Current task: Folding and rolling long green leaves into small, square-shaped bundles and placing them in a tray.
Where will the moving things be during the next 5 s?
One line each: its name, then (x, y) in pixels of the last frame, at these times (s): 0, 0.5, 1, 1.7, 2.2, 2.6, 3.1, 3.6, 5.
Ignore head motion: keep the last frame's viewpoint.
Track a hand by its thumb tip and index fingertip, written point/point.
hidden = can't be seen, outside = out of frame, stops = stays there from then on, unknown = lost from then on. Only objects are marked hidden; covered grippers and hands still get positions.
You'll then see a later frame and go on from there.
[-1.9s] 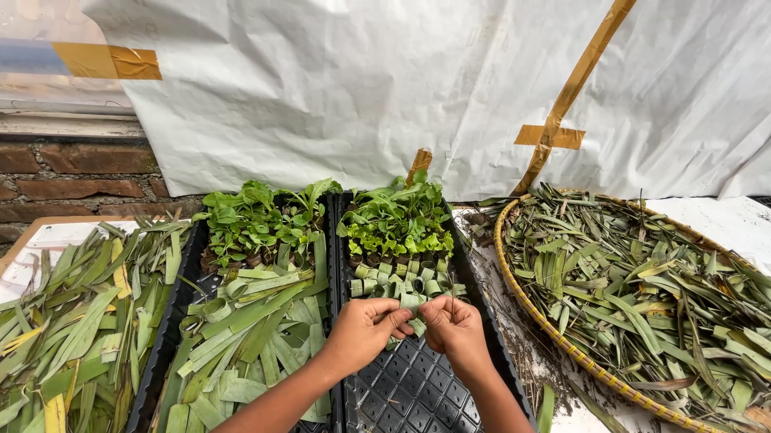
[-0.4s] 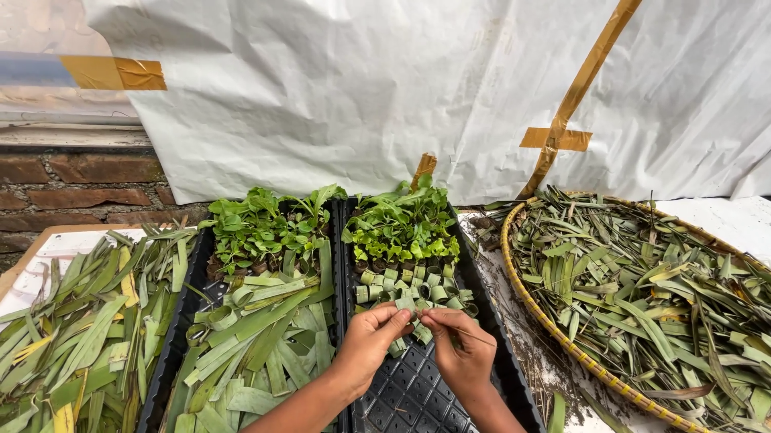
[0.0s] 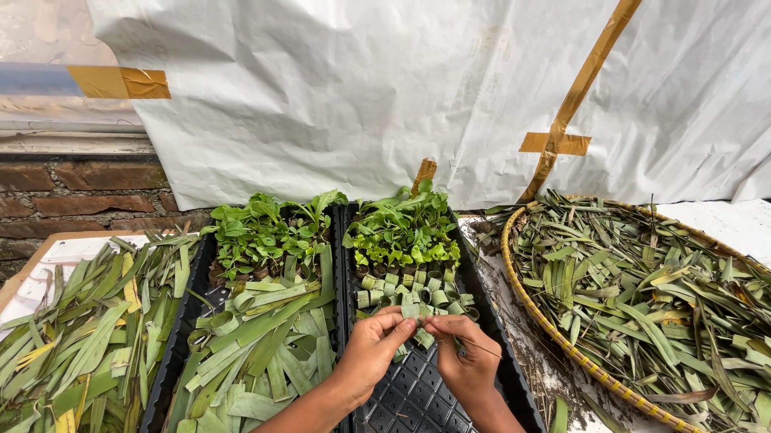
thin wooden stick: (466, 342) (468, 331) (464, 360) (467, 327) (470, 319) (473, 325) (470, 316) stops
right hand: (428, 327)/(433, 325) (432, 326)/(433, 319) (425, 338)/(430, 337) (437, 326)/(439, 322) (440, 320)/(440, 320) (440, 323)/(440, 322) (445, 319)/(442, 317) (439, 321)/(438, 321) (437, 321)/(435, 322)

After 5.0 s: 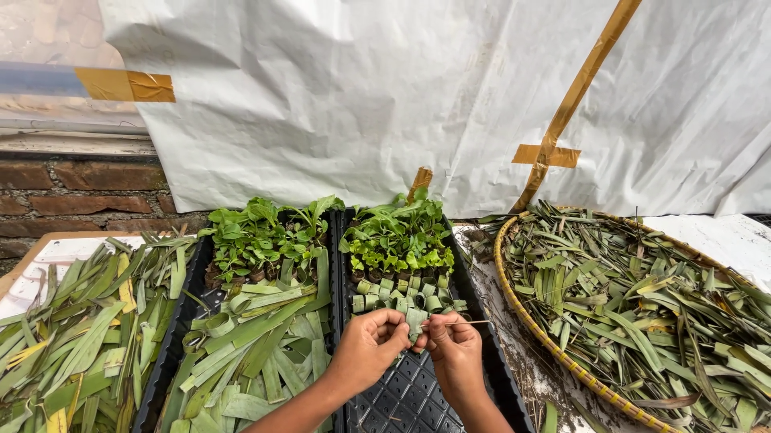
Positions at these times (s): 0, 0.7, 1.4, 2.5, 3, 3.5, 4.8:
thin wooden stick: (461, 322) (465, 324) (459, 315) (461, 324) (455, 332) (450, 336) (456, 315)
right hand: (432, 323)/(430, 324) (429, 322)/(429, 318) (427, 323)/(431, 319) (426, 327)/(431, 325) (417, 330)/(423, 325) (418, 326)/(421, 326) (432, 323)/(434, 316)

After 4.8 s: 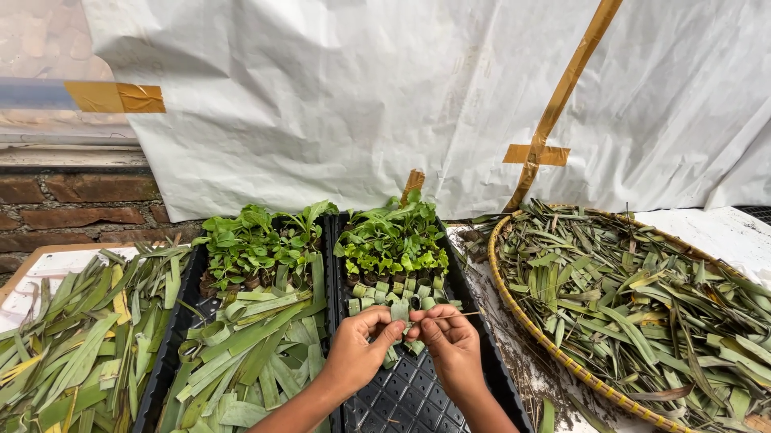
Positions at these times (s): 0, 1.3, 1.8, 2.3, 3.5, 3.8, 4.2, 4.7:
rolled green leaf strip: (400, 313) (404, 322) (402, 312) (418, 319) hidden hidden hidden hidden
green leaf strip: hidden hidden hidden hidden (311, 371) (319, 328) (387, 372) (414, 332)
thin wooden stick: (449, 315) (456, 314) hidden hidden hidden hidden hidden (476, 300)
left hand: (403, 324)/(397, 340) (407, 331)/(403, 348) (399, 321)/(399, 341) (419, 346)/(407, 288) (315, 374)/(309, 348) (326, 332)/(327, 300) (392, 366)/(389, 296) (414, 357)/(407, 297)
right hand: (425, 324)/(428, 317) (425, 328)/(430, 322) (423, 318)/(413, 306) (424, 326)/(420, 336) (432, 314)/(431, 291) (436, 316)/(426, 321) (407, 353)/(425, 364) (425, 326)/(459, 327)

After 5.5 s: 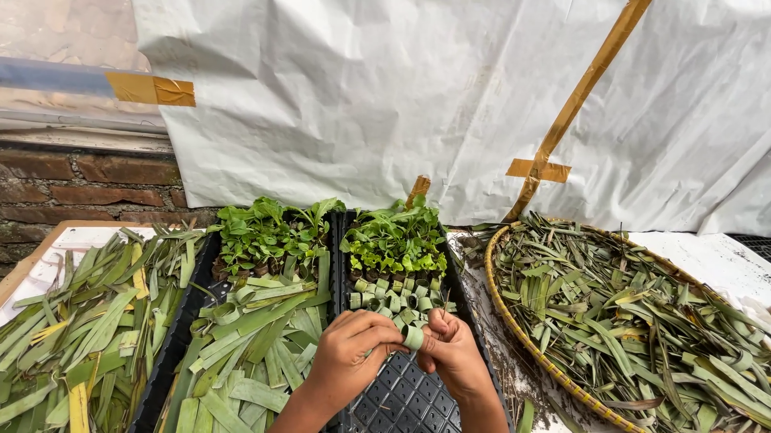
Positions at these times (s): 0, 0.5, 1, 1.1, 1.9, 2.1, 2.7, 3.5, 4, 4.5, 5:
green leaf strip: (413, 338) (393, 321) (405, 328) (401, 325) (408, 315) (413, 318) (404, 328) (404, 324) (404, 324) (408, 350) (402, 320)
thin wooden stick: (446, 306) (462, 328) (462, 317) (460, 318) (464, 321) (465, 320) (460, 318) (460, 314) (452, 320) (456, 326) (479, 314)
left hand: (398, 340)/(401, 340) (396, 332)/(402, 327) (409, 340)/(404, 334) (405, 337)/(394, 336) (406, 334)/(406, 331) (411, 340)/(406, 330) (400, 340)/(398, 336) (406, 341)/(398, 329) (400, 332)/(404, 326) (408, 351)/(410, 363) (401, 322)/(406, 327)
right hand: (413, 335)/(441, 335) (413, 336)/(448, 345) (416, 335)/(448, 344) (417, 336)/(448, 344) (418, 327)/(451, 340) (422, 327)/(456, 339) (413, 342)/(452, 344) (412, 333)/(448, 338) (410, 334)/(449, 342) (419, 352)/(453, 348) (475, 307)/(452, 332)

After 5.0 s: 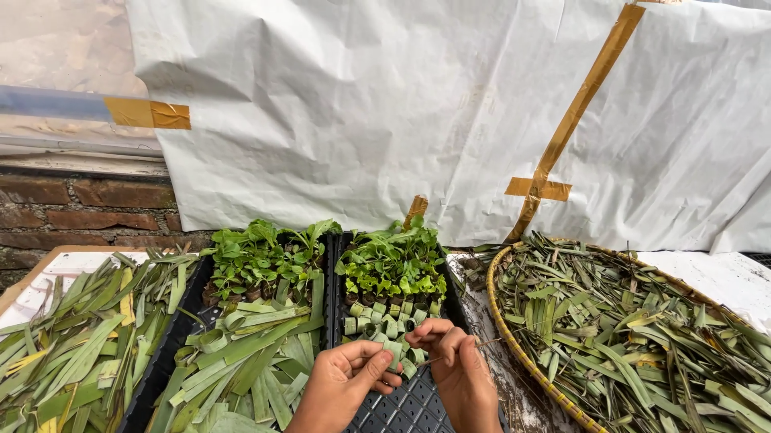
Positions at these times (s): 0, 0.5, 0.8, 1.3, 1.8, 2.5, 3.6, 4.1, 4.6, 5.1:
green leaf strip: (393, 352) (429, 319) (422, 324) (417, 324) (439, 310) (423, 312) (402, 314) stops
thin wooden stick: (475, 345) (489, 355) (472, 361) (464, 377) (470, 357) (462, 330) (431, 324) stops
left hand: (391, 355)/(397, 361) (431, 327)/(436, 320) (421, 331)/(429, 326) (415, 335)/(423, 329) (438, 320)/(445, 321) (419, 319)/(423, 310) (398, 317)/(404, 314) (394, 312)/(402, 313) (401, 319)/(402, 318) (400, 318)/(400, 315)
right hand: (470, 337)/(446, 365) (464, 351)/(464, 345) (444, 351)/(449, 346) (429, 354)/(438, 360) (443, 333)/(448, 337) (438, 325)/(443, 325) (411, 319)/(418, 318) (409, 320)/(415, 317) (407, 321)/(414, 321) (407, 319)/(412, 314)

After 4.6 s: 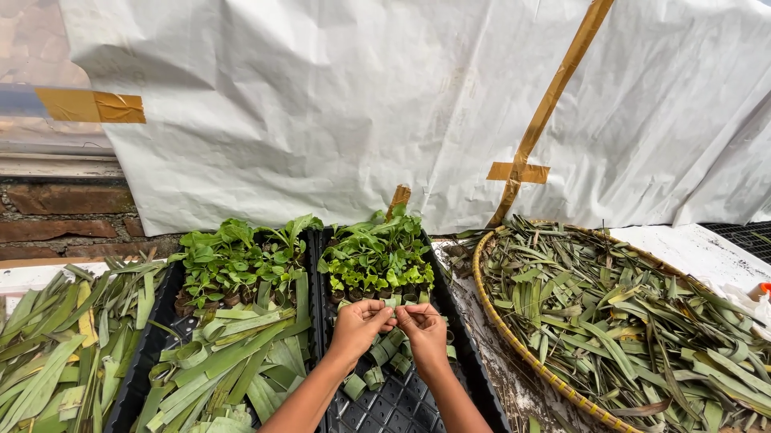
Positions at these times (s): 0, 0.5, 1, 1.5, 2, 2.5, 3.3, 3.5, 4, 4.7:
thin wooden stick: (424, 314) (421, 316) (422, 315) (424, 306) (421, 313) (419, 313) (429, 308) (437, 303) stops
right hand: (397, 312)/(405, 312) (398, 310)/(403, 305) (399, 305)/(402, 324) (405, 309)/(405, 300) (400, 305)/(402, 325) (403, 310)/(395, 310) (405, 311)/(428, 327) stops

